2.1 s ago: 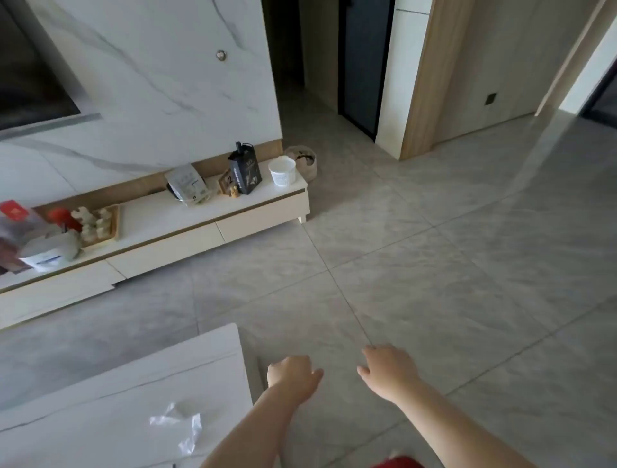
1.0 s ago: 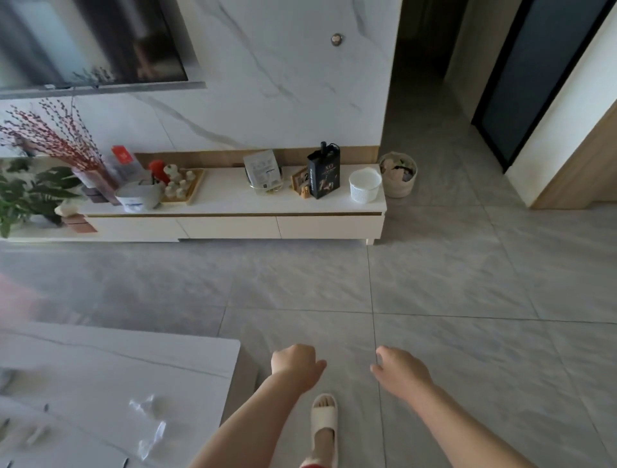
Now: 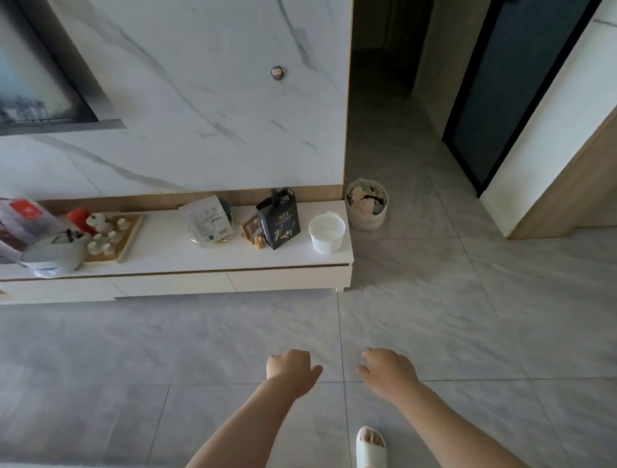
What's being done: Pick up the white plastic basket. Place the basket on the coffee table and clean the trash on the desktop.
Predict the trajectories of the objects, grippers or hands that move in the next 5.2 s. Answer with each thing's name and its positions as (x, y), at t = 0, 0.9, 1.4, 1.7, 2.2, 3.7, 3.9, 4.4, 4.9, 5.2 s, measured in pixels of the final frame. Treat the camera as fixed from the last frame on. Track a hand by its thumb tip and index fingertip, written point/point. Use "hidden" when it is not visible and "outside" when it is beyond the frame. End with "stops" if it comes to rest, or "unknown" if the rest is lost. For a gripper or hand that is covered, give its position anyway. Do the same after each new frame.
white plastic basket: (327, 233) (327, 233) (327, 233) (327, 233) (327, 233) (322, 235) (314, 233) (278, 241) (209, 323) (157, 444)
left hand: (319, 363)/(303, 363) (339, 277)/(325, 285) (327, 242)/(317, 253) (322, 234)/(314, 245) (330, 226)/(322, 233) (313, 242)/(307, 244) (307, 243)/(301, 245) (281, 256)/(274, 258) (225, 342)/(208, 353) outside
right hand: (360, 360)/(370, 365) (365, 267)/(378, 271) (341, 234)/(351, 238) (338, 229)/(344, 233) (342, 223)/(345, 228) (339, 232)/(341, 232) (332, 228)/(334, 228) (301, 229)/(300, 224) (235, 296)/(229, 291) (188, 396)/(180, 390)

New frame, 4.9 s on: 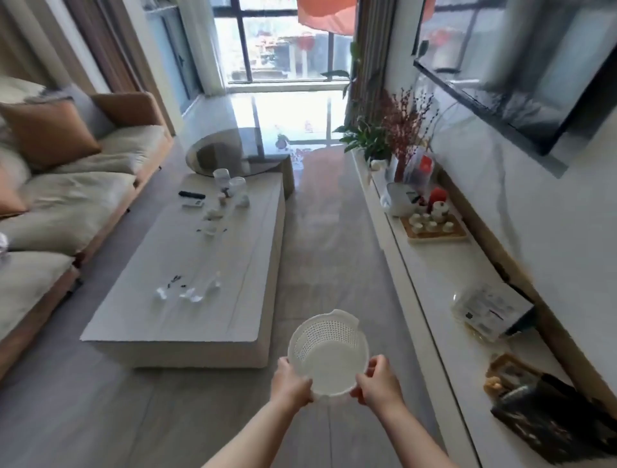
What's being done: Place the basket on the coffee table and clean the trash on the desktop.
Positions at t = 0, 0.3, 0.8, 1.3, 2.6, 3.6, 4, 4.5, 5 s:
white plastic basket: (329, 353) (229, 341) (136, 342) (118, 307) (114, 273) (129, 272) stops
small crumpled white tissue: (161, 292) (161, 292) (161, 292) (161, 292) hidden (157, 294) (162, 296) (141, 264) (136, 273)
left hand: (304, 380)/(297, 363) (199, 367)/(192, 355) (107, 371)/(97, 362) (99, 327)/(88, 325) (86, 280)/(81, 270) (108, 275)/(107, 265) (108, 275)/(108, 265) stops
right hand: (360, 378)/(364, 370) (257, 356)/(259, 348) (164, 344)/(167, 337) (144, 298)/(146, 292) (125, 271)/(131, 269) (151, 291)/(159, 287) (161, 292)/(162, 293) (139, 257)/(142, 257) (178, 293)/(184, 287)

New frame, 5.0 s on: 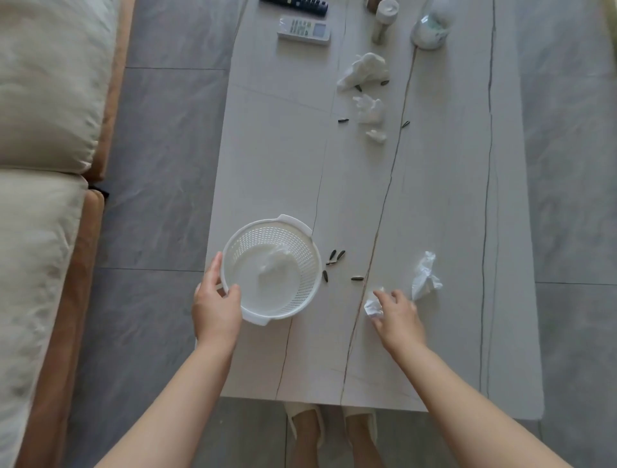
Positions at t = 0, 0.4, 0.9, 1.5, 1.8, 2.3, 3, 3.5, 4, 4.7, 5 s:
white plastic basket: (271, 269) (269, 267) (274, 268) (270, 278) (261, 293) (160, 294) (86, 238) (189, 105) (242, 37) (283, 30) (296, 36)
small crumpled white tissue: (275, 264) (281, 259) (284, 259) (265, 276) hidden hidden hidden hidden hidden hidden hidden
twisted white tissue: (375, 305) (373, 305) (399, 281) (296, 242) hidden hidden hidden hidden hidden hidden hidden
long crumpled white tissue: (425, 276) (425, 276) (412, 269) (292, 231) hidden hidden hidden hidden hidden hidden hidden
left hand: (233, 288)/(219, 252) (233, 285)/(217, 249) (238, 286)/(222, 249) (235, 298)/(217, 267) (217, 318)/(206, 284) (104, 301)/(113, 268) (26, 235)/(54, 207) (140, 84)/(164, 67) (209, 11)/(227, 2) (254, 5)/outside (269, 10)/outside
right hand: (377, 313)/(376, 291) (381, 304)/(381, 306) (406, 284)/(403, 284) (296, 249)/(299, 235) (301, 280)/(296, 266) (250, 285)/(251, 270) (190, 296)/(204, 288) (262, 185)/(271, 183) (297, 120)/(307, 125) (333, 101)/(346, 107) (349, 123)/(368, 126)

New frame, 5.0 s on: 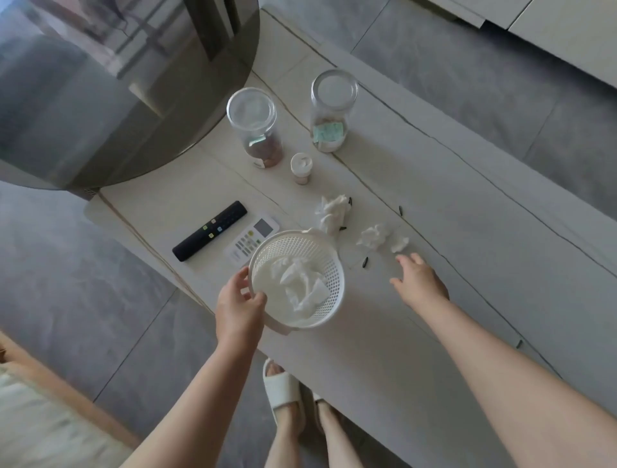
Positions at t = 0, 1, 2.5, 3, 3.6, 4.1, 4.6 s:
white plastic basket: (296, 279) (297, 274) (283, 278) (291, 274) (301, 271) (296, 286) (300, 286)
tiny white tissue wad: (399, 244) (384, 222) hidden hidden hidden hidden hidden
crumpled white tissue wad: (373, 236) (368, 240) (267, 282) (275, 280) hidden hidden hidden
large crumpled white tissue: (333, 212) (333, 212) (326, 214) (342, 217) (308, 268) (306, 279) hidden
left hand: (257, 292)/(250, 265) (258, 286)/(255, 258) (247, 290)/(238, 264) (255, 286)/(247, 259) (267, 282)/(258, 255) (266, 287)/(253, 266) (343, 217)/(341, 192)
right hand: (394, 274)/(399, 254) (371, 243)/(373, 222) (326, 223)/(322, 193) (364, 214)/(359, 211) (329, 276)/(324, 263) (374, 280)/(367, 269) (391, 238)/(387, 228)

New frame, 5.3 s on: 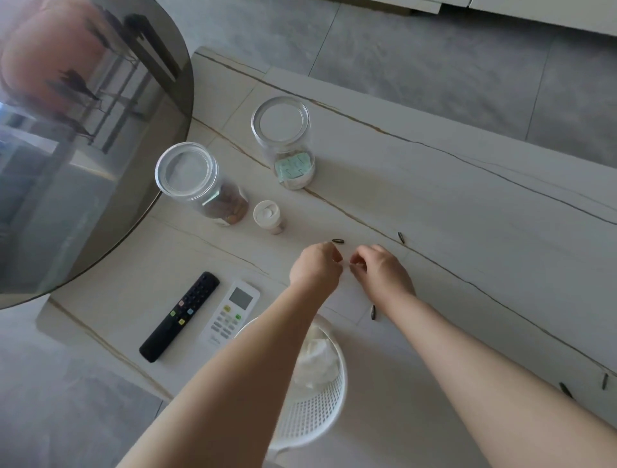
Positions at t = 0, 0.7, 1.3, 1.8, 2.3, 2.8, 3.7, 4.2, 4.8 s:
dark sunflower seed: (330, 281) (330, 281) (335, 276) (348, 276) (361, 277) (377, 284) (458, 336) (502, 352) hidden
dark sunflower seed: (338, 241) (338, 241) (338, 241) (338, 241) (368, 252) (398, 264) (468, 314) (508, 344) hidden
left hand: (335, 263)/(335, 256) (308, 300)/(313, 278) (329, 272)/(330, 256) (377, 304)/(360, 286) (369, 304)/(355, 277) (378, 310)/(373, 283) (457, 354)/(458, 325) (439, 366)/(427, 317) (504, 401)/(513, 351)
right hand: (354, 260)/(354, 260) (376, 299)/(370, 293) (409, 255)/(402, 236) (373, 249)/(347, 231) (398, 277)/(365, 266) (436, 297)/(398, 268) (510, 358)/(476, 329) (581, 402)/(576, 356) (570, 447)/(581, 405)

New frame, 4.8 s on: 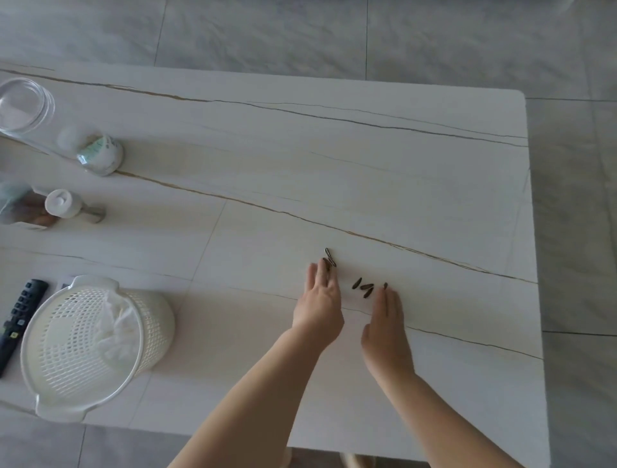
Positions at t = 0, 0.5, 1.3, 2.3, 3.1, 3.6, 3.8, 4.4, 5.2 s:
left hand: (321, 300)/(327, 257) (326, 287)/(334, 248) (329, 288)/(335, 272) (159, 296)/(177, 274) (176, 295)/(183, 273) (314, 294)/(311, 282) (311, 288)/(307, 278) (309, 275)/(316, 274) (278, 294)/(285, 275)
right hand: (379, 318)/(385, 282) (367, 286)/(353, 253) (350, 286)/(347, 278) (177, 281)/(178, 271) (226, 301)/(226, 289) (367, 286)/(362, 277) (360, 280)/(357, 277) (325, 271)/(320, 272) (320, 282)/(316, 273)

